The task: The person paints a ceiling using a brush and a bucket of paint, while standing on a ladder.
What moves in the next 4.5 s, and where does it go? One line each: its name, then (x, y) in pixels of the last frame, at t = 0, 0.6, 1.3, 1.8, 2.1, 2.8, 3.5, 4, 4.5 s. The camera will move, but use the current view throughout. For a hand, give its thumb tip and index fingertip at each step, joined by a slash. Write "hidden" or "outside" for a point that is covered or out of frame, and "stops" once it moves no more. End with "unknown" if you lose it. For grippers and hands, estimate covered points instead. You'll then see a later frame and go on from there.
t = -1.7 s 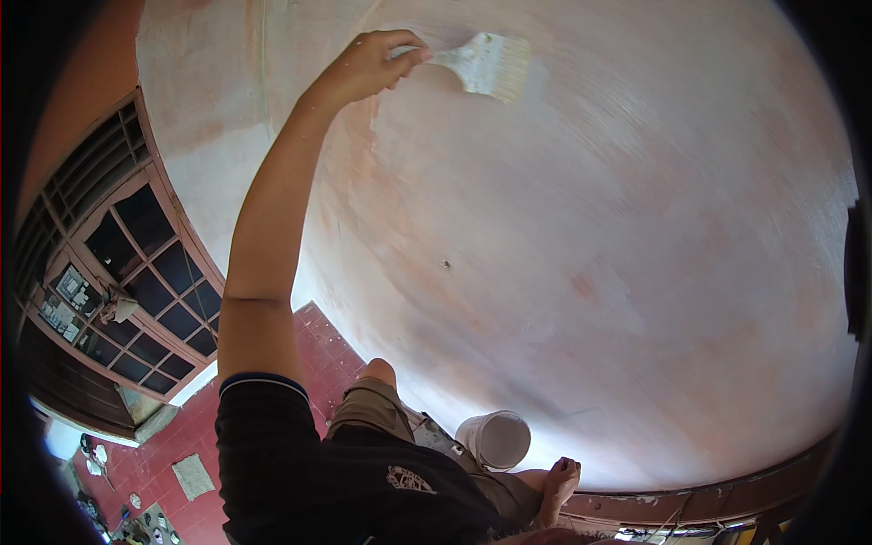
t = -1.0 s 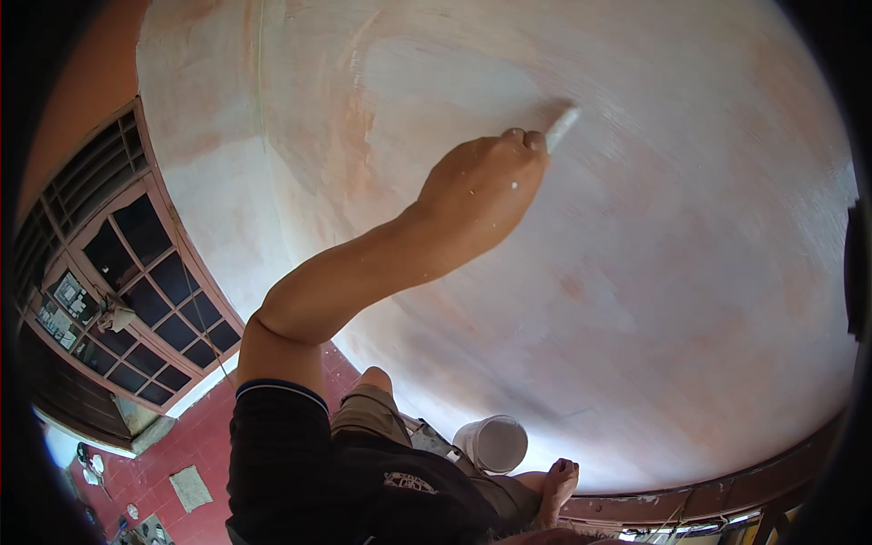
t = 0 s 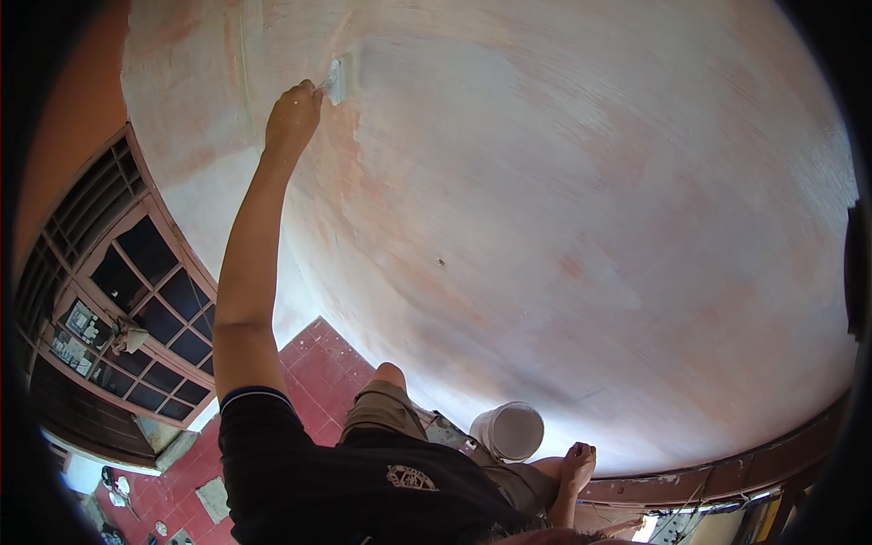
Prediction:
wide white paintbrush: (334, 82) (585, 307) (523, 415) (503, 435) (500, 438) (517, 432) (523, 421) (518, 387) (459, 152)
left hand: (324, 86)/(312, 94) (545, 325)/(540, 309) (520, 404)/(510, 402) (515, 423)/(507, 420) (502, 433)/(506, 425) (520, 425)/(510, 424) (516, 411)/(509, 413) (484, 377)/(489, 377) (397, 160)/(408, 152)

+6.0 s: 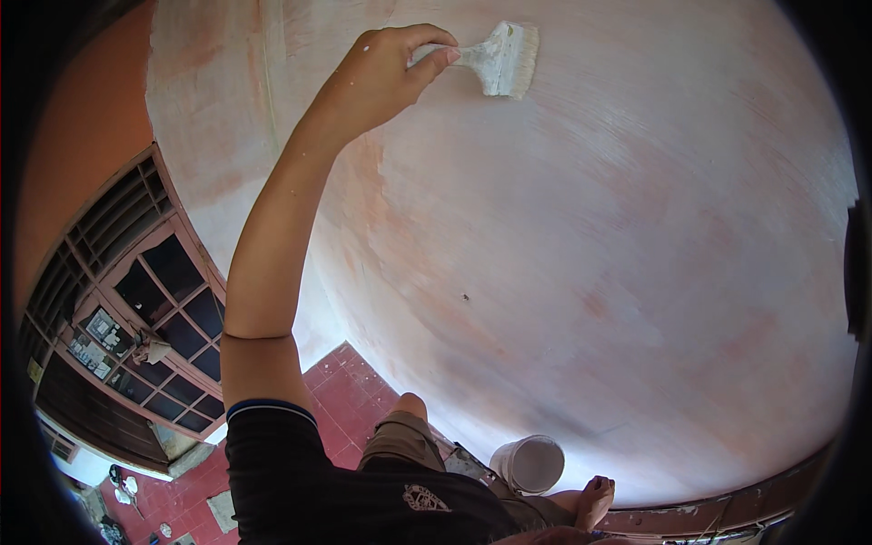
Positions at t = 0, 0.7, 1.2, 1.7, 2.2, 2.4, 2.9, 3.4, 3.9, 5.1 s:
wide white paintbrush: (490, 59) (371, 31) (466, 41) (480, 57) (391, 39) (352, 42) (425, 62) (444, 65) (344, 68) (323, 117)
left hand: (448, 54)/(440, 44) (349, 28)/(343, 30) (456, 64)/(438, 68) (437, 56)/(422, 50) (356, 34)/(343, 36) (334, 40)/(321, 47) (408, 67)/(385, 74) (398, 58)/(388, 60) (327, 69)/(314, 75) (304, 120)/(293, 125)

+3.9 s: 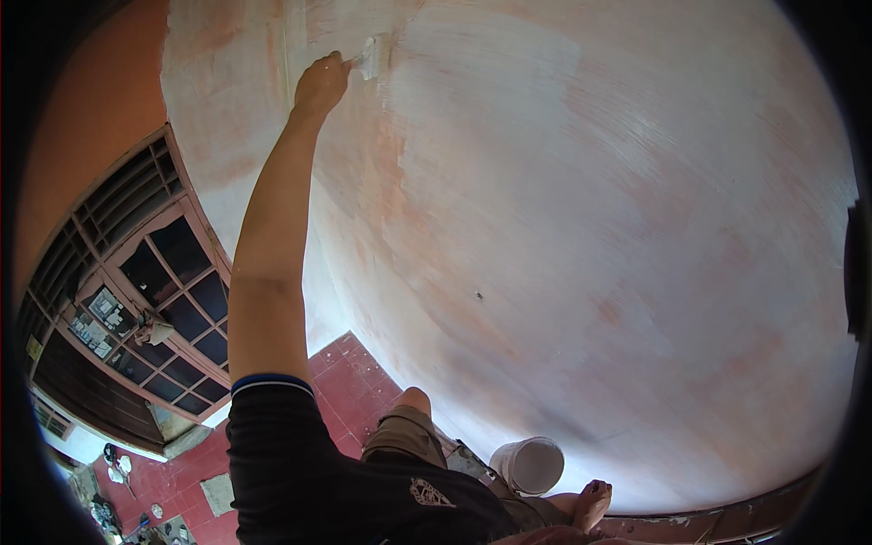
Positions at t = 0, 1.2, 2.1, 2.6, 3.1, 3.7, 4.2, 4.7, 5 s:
wide white paintbrush: (368, 59) (344, 106) (506, 395) (529, 439) (538, 459) (524, 464) stops
left hand: (351, 58)/(337, 64) (325, 109)/(313, 113) (474, 370)/(471, 383) (519, 416)/(514, 421) (543, 449)/(540, 451) (534, 456)/(526, 459) stops

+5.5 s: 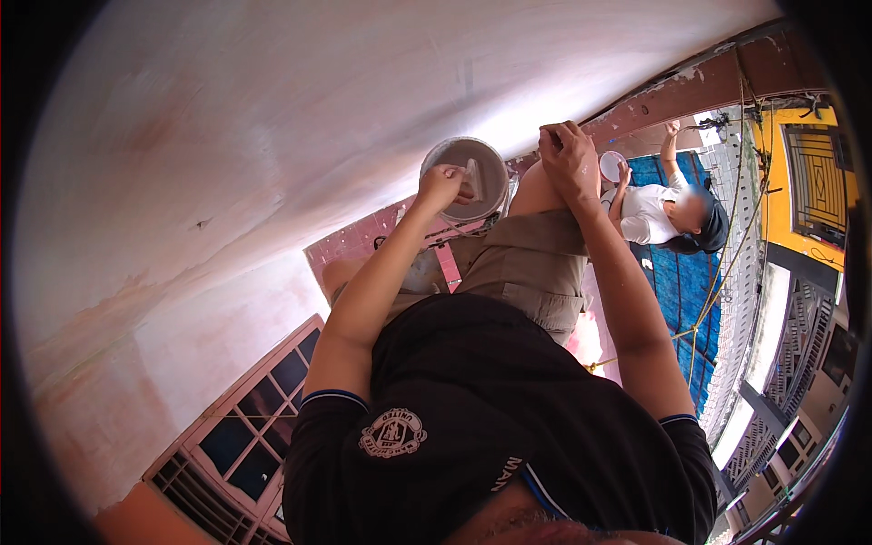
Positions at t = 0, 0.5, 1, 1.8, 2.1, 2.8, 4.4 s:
wide white paintbrush: (470, 178) (438, 182) (423, 177) (122, 331) hidden hidden hidden
left hand: (462, 164)/(463, 170) (389, 181)/(406, 181) (360, 187)/(386, 184) (139, 382)/(134, 360) (72, 444)/(64, 419) unknown

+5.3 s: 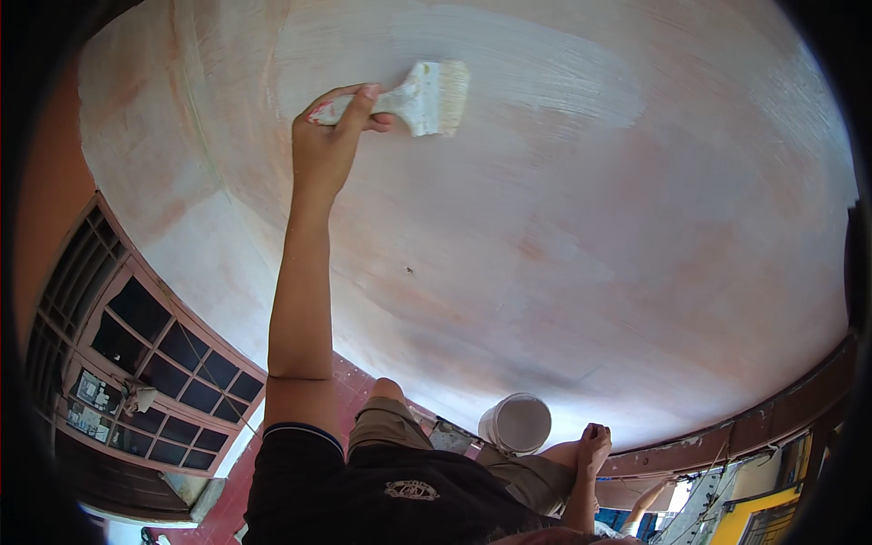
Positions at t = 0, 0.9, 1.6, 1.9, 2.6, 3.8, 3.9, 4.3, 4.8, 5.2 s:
wide white paintbrush: (411, 99) (570, 168) (512, 135) (679, 189) (325, 32) (433, 91) (373, 76) (510, 139) (568, 206) (333, 173)
left hand: (377, 82)/(376, 87) (550, 163)/(551, 152) (531, 169)/(526, 160) (671, 223)/(670, 208) (323, 8)/(319, 21) (385, 71)/(391, 77) (343, 68)/(348, 74) (529, 181)/(526, 167) (545, 210)/(548, 199) (324, 182)/(322, 174)

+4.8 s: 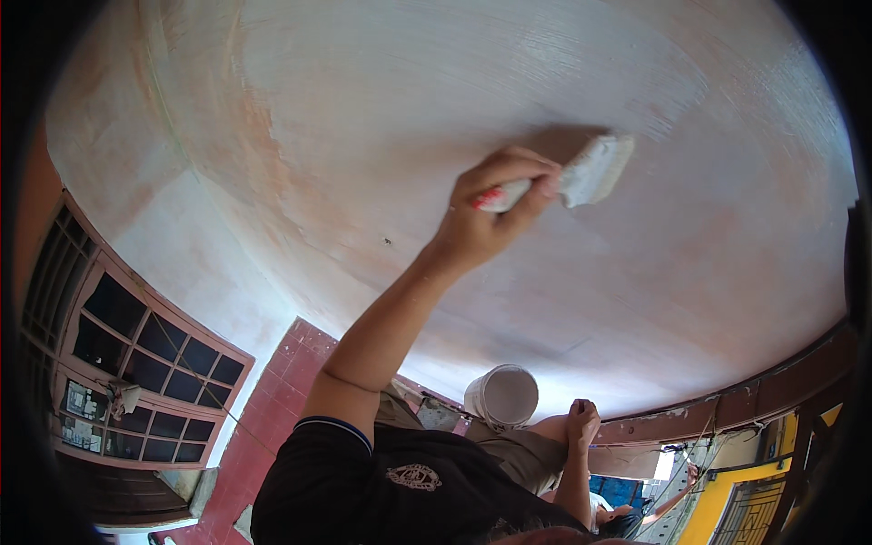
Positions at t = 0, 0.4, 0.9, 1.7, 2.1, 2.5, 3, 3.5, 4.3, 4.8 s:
wide white paintbrush: (575, 177) (300, 141) (328, 212) (457, 320) (509, 378) (508, 388) (500, 400) (500, 399) (494, 375) (482, 340)
left hand: (549, 180)/(553, 168) (290, 152)/(288, 143) (275, 215)/(292, 212) (430, 304)/(433, 305) (509, 360)/(505, 363) (514, 375)/(507, 381) (510, 385)/(500, 395) (509, 388)/(497, 394) (468, 349)/(475, 361) (441, 320)/(458, 326)
right hand: (579, 399)/(579, 401) (578, 398)/(578, 400) (579, 400)/(581, 397) (574, 392)/(592, 372) (588, 400)/(595, 387) (584, 398)/(590, 386) stops

